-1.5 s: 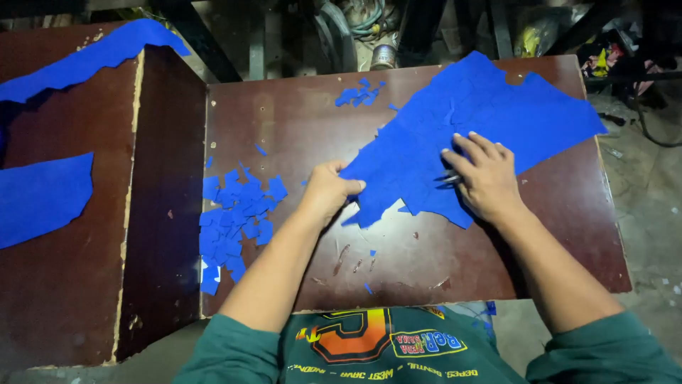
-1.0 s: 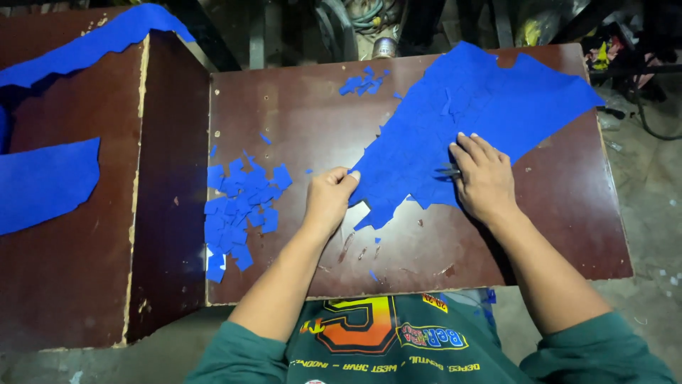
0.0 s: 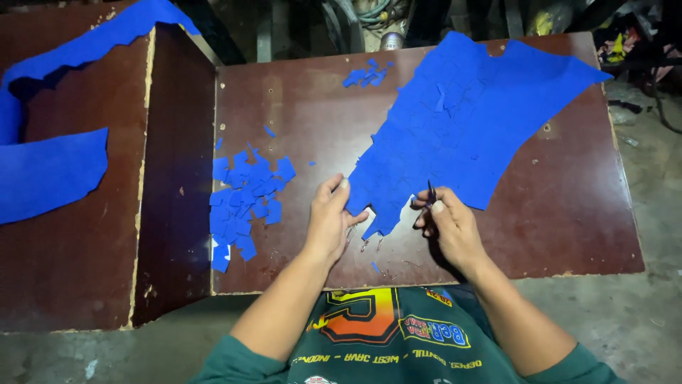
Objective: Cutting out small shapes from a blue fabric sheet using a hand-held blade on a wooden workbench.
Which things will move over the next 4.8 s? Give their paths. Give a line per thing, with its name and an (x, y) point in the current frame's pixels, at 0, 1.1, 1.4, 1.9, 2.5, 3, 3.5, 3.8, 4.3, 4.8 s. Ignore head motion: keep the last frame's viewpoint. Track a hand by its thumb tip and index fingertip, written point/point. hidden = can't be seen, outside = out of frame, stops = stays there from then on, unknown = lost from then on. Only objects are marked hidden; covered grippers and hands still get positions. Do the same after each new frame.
blue fabric sheet with traced shapes: (464, 119) (466, 125) (462, 124) (457, 121) (455, 124) (442, 136) (433, 127) (432, 130) (423, 130) (430, 126)
red-handled thread snips: (430, 201) (420, 182) (412, 176) (419, 162) (397, 176) (390, 196) (380, 198) (388, 197) (396, 196) (399, 194)
left hand: (345, 180)/(341, 177) (367, 214)/(371, 190) (369, 196)/(364, 185) (369, 193)/(349, 186) (374, 200)/(371, 206) (363, 217)/(366, 217) (345, 288)/(341, 302) (322, 295)/(324, 299) (338, 274)/(339, 278) (334, 280)/(334, 284)
right hand: (437, 201)/(420, 197) (420, 185)/(419, 166) (414, 183)/(410, 169) (417, 167)/(417, 156) (393, 182)/(394, 169) (378, 212)/(382, 181) (385, 203)/(390, 198) (388, 203)/(391, 198) (386, 203)/(391, 199) (388, 201)/(393, 193)

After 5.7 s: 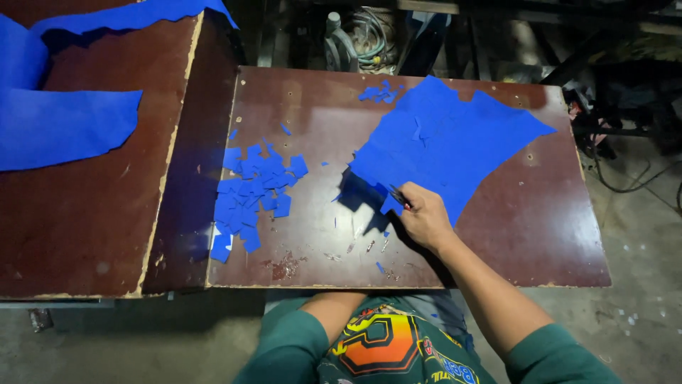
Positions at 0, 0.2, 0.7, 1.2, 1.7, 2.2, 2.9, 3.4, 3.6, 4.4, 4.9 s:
blue fabric sheet with traced shapes: (445, 144) (444, 146) (433, 152) (446, 158) (445, 155) (449, 150) (443, 149) (438, 151) stops
red-handled thread snips: (401, 198) (398, 202) (395, 223) (420, 224) (415, 212) (401, 255) (390, 245) (386, 240) stops
left hand: (363, 303)/(358, 309) (364, 299)/(358, 307) (355, 204)/(347, 205) (344, 218)/(348, 214) (368, 244)/(358, 242) (368, 222)/(367, 224) (367, 225)/(367, 229) (370, 225)/(370, 232) (370, 228)/(370, 234) stops
right hand: (399, 206)/(400, 204) (394, 210)/(397, 208) (389, 228)/(385, 218) (422, 226)/(407, 221) (414, 214)/(406, 207) (397, 240)/(381, 239) (391, 238)/(378, 245) (386, 234)/(377, 245) stops

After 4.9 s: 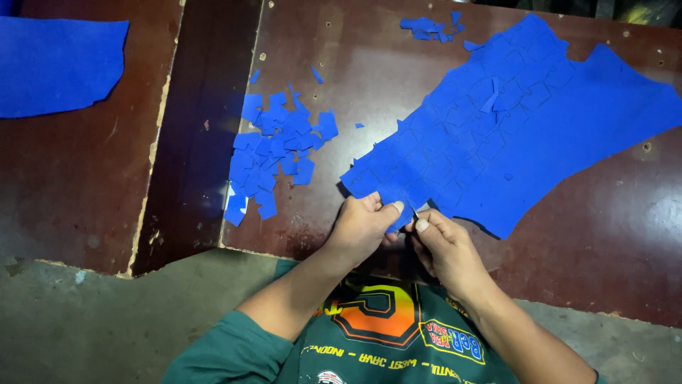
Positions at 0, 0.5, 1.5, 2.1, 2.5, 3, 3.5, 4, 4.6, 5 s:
blue fabric sheet with traced shapes: (509, 126) (530, 103) (534, 99) (533, 96) (531, 95) (532, 96) (532, 98) (532, 97) (531, 104) (557, 139)
red-handled thread snips: (417, 223) (431, 179) (432, 170) (430, 168) (430, 168) (431, 167) (430, 167) (430, 166) (448, 189) (486, 150)
left hand: (403, 206)/(405, 218) (411, 160)/(415, 165) (417, 149)/(419, 157) (415, 151)/(417, 160) (415, 151)/(417, 161) (415, 156)/(417, 162) (418, 156)/(417, 165) (419, 156)/(418, 167) (411, 166)/(414, 171) (413, 162)/(414, 159)
right hand: (420, 221)/(408, 230) (432, 181)/(419, 188) (434, 167)/(420, 174) (432, 172)/(419, 178) (432, 172)/(419, 178) (431, 168)/(421, 185) (432, 169)/(426, 189) (430, 166)/(424, 187) (448, 180)/(432, 191) (488, 153)/(475, 149)

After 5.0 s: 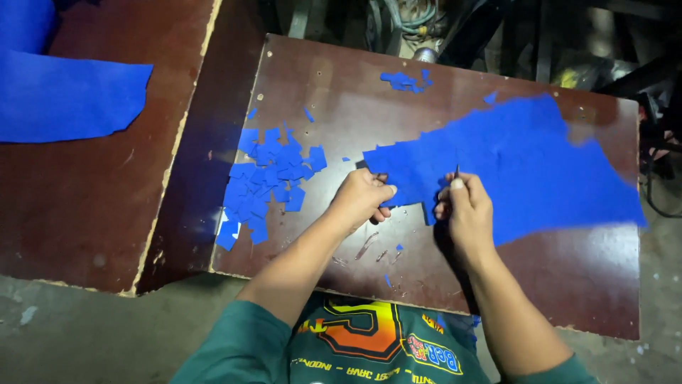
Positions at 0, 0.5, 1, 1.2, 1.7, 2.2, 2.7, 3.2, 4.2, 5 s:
blue fabric sheet with traced shapes: (511, 173) (516, 222) (520, 234) (517, 239) (493, 256) (488, 247) (483, 245) (477, 245) (480, 237) (477, 238)
red-handled thread snips: (455, 181) (441, 219) (433, 234) (436, 220) (446, 210) (422, 202) (422, 202) (423, 205) (416, 190) (415, 187)
left hand: (394, 190)/(394, 188) (369, 186)/(366, 182) (400, 184)/(398, 183) (394, 179)/(392, 169) (409, 174)/(409, 170) (399, 169)/(400, 168) (396, 170)/(396, 169) (392, 177)/(390, 175) (392, 185)/(393, 186) (391, 183)/(394, 184)
right hand: (457, 183)/(446, 180) (459, 204)/(451, 197) (447, 209)/(437, 203) (431, 200)/(418, 199) (460, 193)/(452, 183) (419, 191)/(408, 196) (415, 186)/(408, 202) (414, 182)/(407, 199) (417, 187)/(411, 197) (418, 190)/(411, 198)

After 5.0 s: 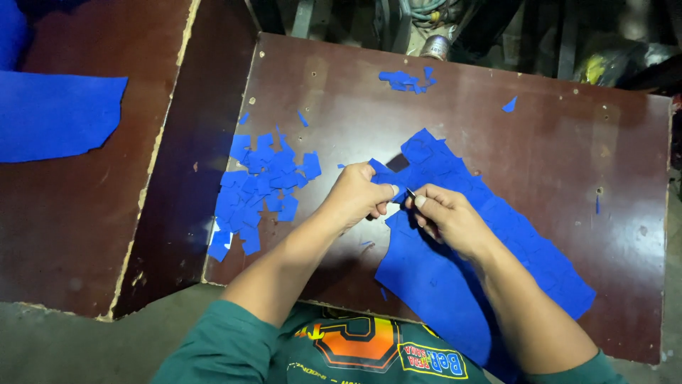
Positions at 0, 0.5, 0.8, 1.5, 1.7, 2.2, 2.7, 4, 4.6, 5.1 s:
blue fabric sheet with traced shapes: (477, 256) (478, 258) (478, 258) (476, 258) (476, 258) (469, 262) (469, 263) (468, 268) (471, 261) (476, 259)
red-handled thread snips: (413, 198) (412, 195) (413, 195) (411, 193) (412, 193) (435, 204) (432, 188) (427, 185) (435, 187) (419, 218)
left hand: (387, 194)/(391, 195) (393, 195)/(395, 190) (384, 190)/(387, 185) (386, 192)/(388, 189) (389, 189)/(389, 187) (410, 161)/(410, 160) (409, 169)/(411, 166) (408, 175)/(414, 171) (399, 175)/(407, 170) (394, 177)/(394, 176)
right hand: (417, 201)/(409, 210) (417, 198)/(407, 206) (418, 197)/(408, 204) (416, 197)/(405, 202) (415, 195)/(405, 201) (435, 185)/(420, 184) (435, 184)/(422, 188) (433, 185)/(423, 192) (439, 187)/(427, 189) (410, 189)/(398, 203)

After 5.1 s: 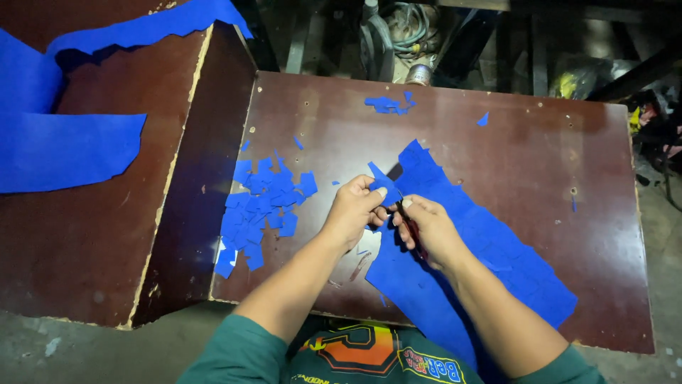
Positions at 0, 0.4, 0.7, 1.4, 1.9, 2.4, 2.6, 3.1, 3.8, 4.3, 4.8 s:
red-handled thread snips: (410, 226) (408, 214) (407, 212) (407, 213) (409, 214) (408, 212) (407, 209) (408, 214) (408, 219) (403, 219) (400, 219)
left hand: (385, 190)/(385, 190) (388, 194)/(387, 201) (391, 201)/(389, 208) (393, 200)/(392, 210) (393, 200)/(392, 211) (388, 194)/(389, 206) (389, 196)/(391, 207) (383, 196)/(382, 198) (375, 194)/(378, 189) (372, 192)/(376, 187) (369, 192)/(377, 184)

